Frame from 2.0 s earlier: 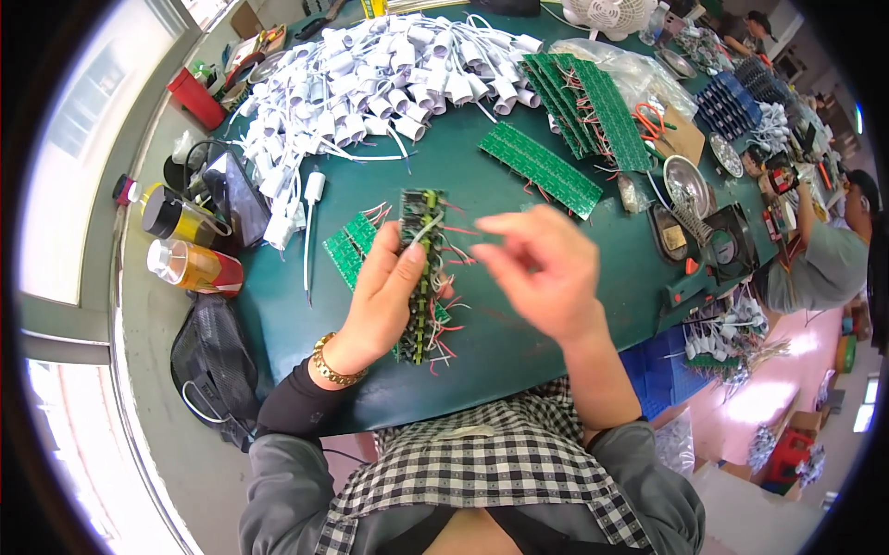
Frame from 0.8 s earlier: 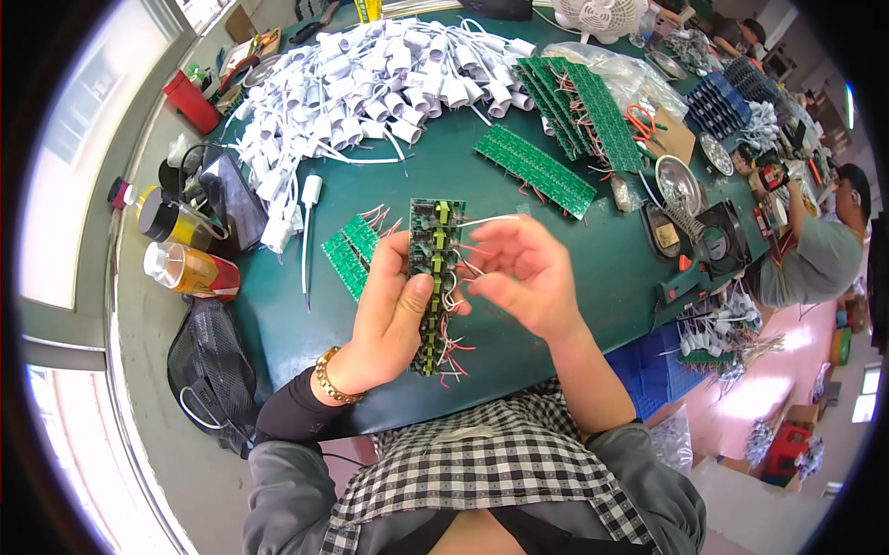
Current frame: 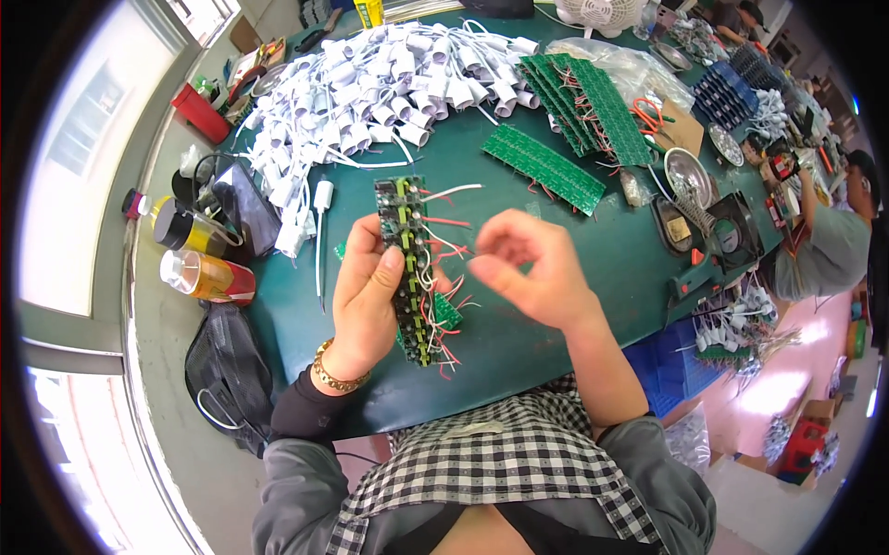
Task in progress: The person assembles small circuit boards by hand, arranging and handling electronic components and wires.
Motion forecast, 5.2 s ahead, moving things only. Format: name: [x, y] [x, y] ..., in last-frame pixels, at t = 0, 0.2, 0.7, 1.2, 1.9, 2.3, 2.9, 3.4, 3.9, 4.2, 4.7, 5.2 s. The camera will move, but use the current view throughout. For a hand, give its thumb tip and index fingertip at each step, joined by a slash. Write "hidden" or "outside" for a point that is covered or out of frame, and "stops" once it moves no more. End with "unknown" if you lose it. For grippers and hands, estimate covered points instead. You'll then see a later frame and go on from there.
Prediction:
green circuit board strip with red and white wires: [411, 271] [415, 271] [408, 271] [396, 265] [425, 274] [434, 266] [433, 277] [436, 277] [429, 271] [435, 272] [412, 259] [437, 259]
left hand: [393, 245]/[403, 219] [403, 256]/[410, 229] [394, 252]/[403, 225] [385, 252]/[388, 221] [422, 267]/[426, 228] [442, 260]/[440, 226] [444, 262]/[451, 239] [444, 267]/[449, 236] [431, 260]/[437, 232] [422, 261]/[430, 246] [384, 241]/[392, 225] [443, 263]/[433, 236]
right hand: [479, 262]/[485, 251] [444, 269]/[449, 262] [462, 286]/[469, 269] [416, 283]/[430, 257] [446, 281]/[448, 272] [457, 267]/[452, 258] [459, 274]/[448, 253] [463, 255]/[454, 246] [469, 249]/[457, 247] [493, 251]/[490, 248] [448, 290]/[451, 240] [461, 266]/[463, 252]

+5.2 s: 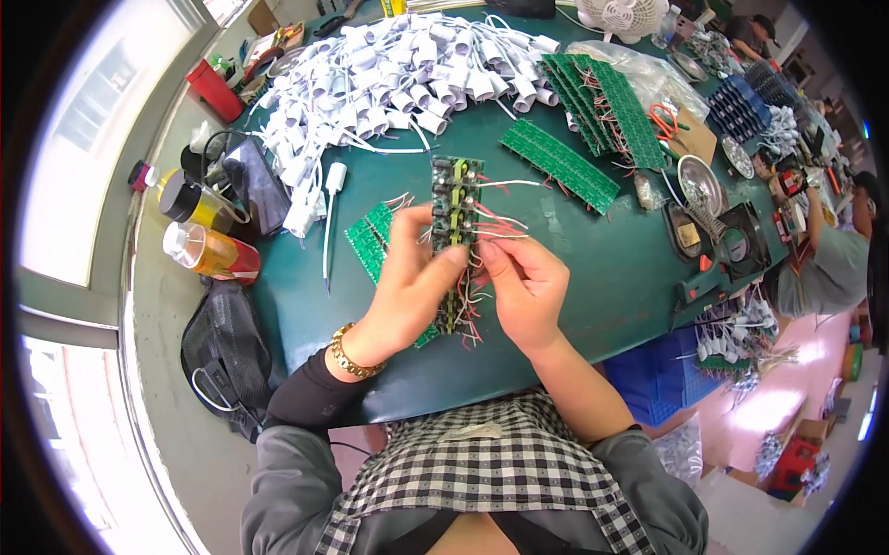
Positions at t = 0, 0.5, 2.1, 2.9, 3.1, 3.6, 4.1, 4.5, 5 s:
green circuit board strip with red and white wires: [453, 244] [461, 247] [441, 238] [442, 250] [447, 247] [453, 253] [454, 249] [450, 254] [434, 243]
left hand: [459, 248]/[450, 220] [467, 248]/[475, 220] [444, 238]/[450, 224] [429, 241]/[445, 223] [435, 244]/[450, 227] [443, 252]/[458, 224] [444, 238]/[456, 223] [433, 232]/[454, 229] [423, 227]/[437, 220]
right hand: [477, 253]/[479, 239] [502, 259]/[496, 248] [469, 264]/[470, 250] [468, 286]/[468, 249] [474, 293]/[475, 242] [463, 290]/[484, 242] [468, 259]/[478, 248] [474, 269]/[492, 239] [508, 287]/[539, 242]

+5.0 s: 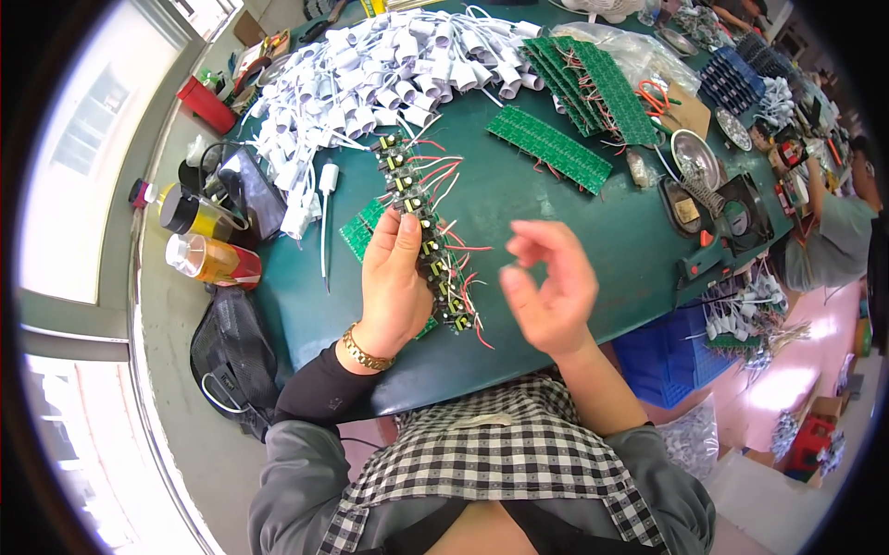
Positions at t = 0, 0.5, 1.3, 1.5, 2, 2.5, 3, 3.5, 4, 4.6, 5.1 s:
green circuit board strip with red and white wires: [422, 233] [438, 234] [408, 225] [413, 223] [449, 222] [435, 233] [411, 214] [442, 214] [429, 206] [415, 223] [412, 208]
left hand: [410, 218]/[424, 210] [433, 234]/[435, 216] [407, 218]/[406, 206] [412, 224]/[414, 202] [472, 269]/[454, 221] [467, 278]/[452, 239] [434, 235]/[425, 209] [486, 279]/[474, 243] [488, 281]/[471, 244] [486, 284]/[461, 242] [460, 262]/[444, 228]
right hand: [498, 271]/[523, 224] [471, 249]/[480, 241] [452, 310]/[462, 248] [455, 291]/[466, 249] [482, 265]/[487, 252] [527, 265]/[528, 255] [471, 279]/[482, 246] [497, 263]/[523, 244] [498, 267]/[497, 256] [515, 257]/[514, 249] [480, 291]/[477, 251]

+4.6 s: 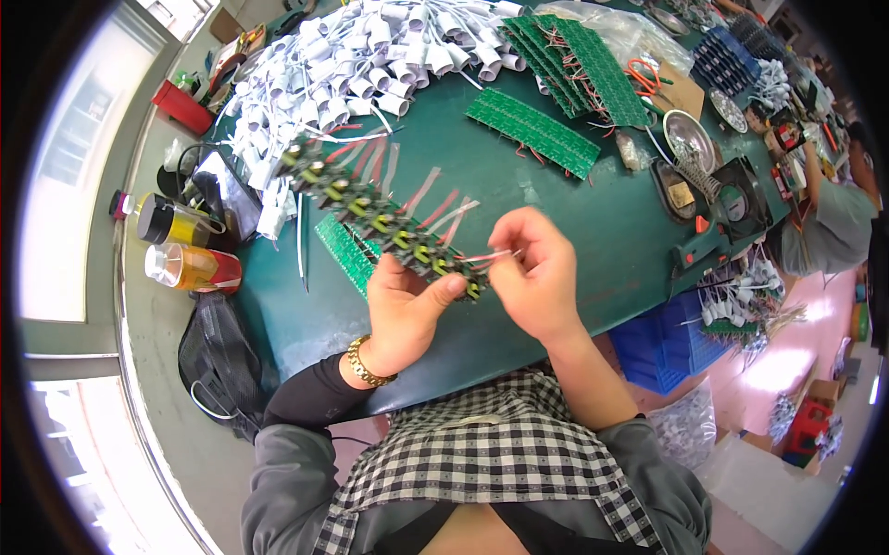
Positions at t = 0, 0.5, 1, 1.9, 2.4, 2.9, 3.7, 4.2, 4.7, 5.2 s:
green circuit board strip with red and white wires: [382, 222] [379, 206] [362, 201] [397, 216] [413, 219] [408, 222] [390, 251] stops
green circuit board strip with red and white wires: [531, 139] [531, 139] [531, 139] [531, 139] [531, 139] [524, 134] [524, 164] [460, 203] [424, 192] [422, 210]
green circuit board strip with yellow components: [540, 125] [540, 125] [540, 125] [540, 125] [540, 125] [532, 118] [558, 149] [501, 196] [453, 187] [454, 202]
left hand: [462, 283]/[434, 239] [433, 260]/[416, 224] [420, 257]/[400, 210] [446, 275]/[430, 226] [361, 192]/[382, 160] [416, 258]/[414, 217] [449, 292]/[433, 206] [468, 196]/[468, 167] [417, 160]/[419, 191] [450, 203]/[445, 175]
right hand: [493, 252]/[491, 244] [456, 290]/[453, 247] [551, 209]/[559, 210] [487, 227]/[474, 223] [594, 210]/[593, 194] [534, 151]/[549, 114] [591, 170]/[540, 161] [531, 217]/[499, 203] [492, 129]/[443, 147] [507, 130]/[430, 135]

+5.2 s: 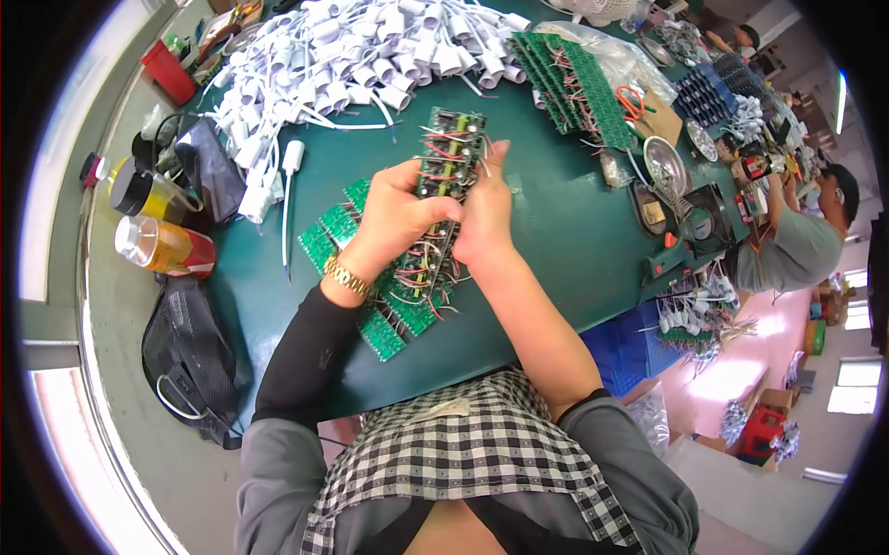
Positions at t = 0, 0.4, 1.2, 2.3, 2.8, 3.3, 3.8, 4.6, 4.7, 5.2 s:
green circuit board strip with red and white wires: [439, 205] [363, 178] [409, 164] [423, 229] [450, 281] [487, 292] [469, 384] [425, 202] [423, 196] [448, 209]
green circuit board strip with yellow components: [469, 201] [513, 162] [549, 142] stops
left hand: [465, 202]/[460, 175] [372, 130]/[370, 132] [430, 188]/[412, 142] [365, 159]/[417, 150] [402, 234]/[458, 209] [523, 293]/[509, 254] [503, 370]/[513, 319] [438, 182]/[433, 163] [437, 182]/[428, 164] [458, 192]/[449, 188]
right hand: [528, 141]/[448, 133] [503, 109]/[512, 121] [385, 133]/[425, 98] [414, 231]/[425, 181] [464, 268]/[471, 238] [533, 257]/[529, 254] [609, 307]/[622, 309] [442, 274]/[473, 225] [439, 270]/[470, 221] [476, 229]/[483, 216]

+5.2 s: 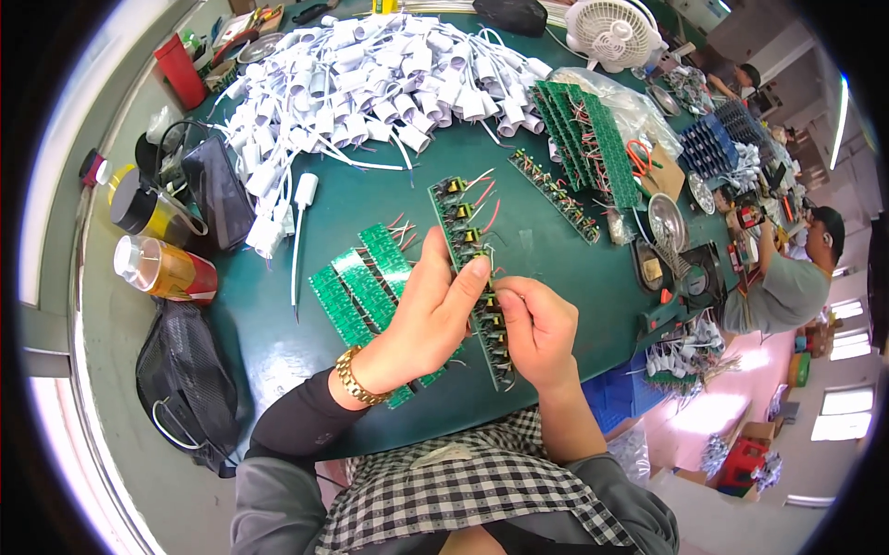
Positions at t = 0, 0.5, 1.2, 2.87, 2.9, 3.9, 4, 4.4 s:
green circuit board strip with red and white wires: [476, 282] [473, 273] [445, 266] [438, 262] [437, 266] [438, 258] [432, 262] [432, 251]
left hand: [485, 262]/[471, 253] [515, 306]/[510, 299] [494, 288]/[486, 280] [489, 295]/[483, 278] [489, 300]/[484, 280] [506, 321]/[489, 280] [506, 329]/[492, 288] [512, 328]/[492, 283]
right hand: [496, 295]/[502, 282] [516, 285]/[518, 284] [505, 313]/[505, 296] [528, 313]/[535, 310] [536, 313]/[542, 311] [538, 308]/[518, 309] [545, 312]/[526, 312] [535, 327]/[530, 296]

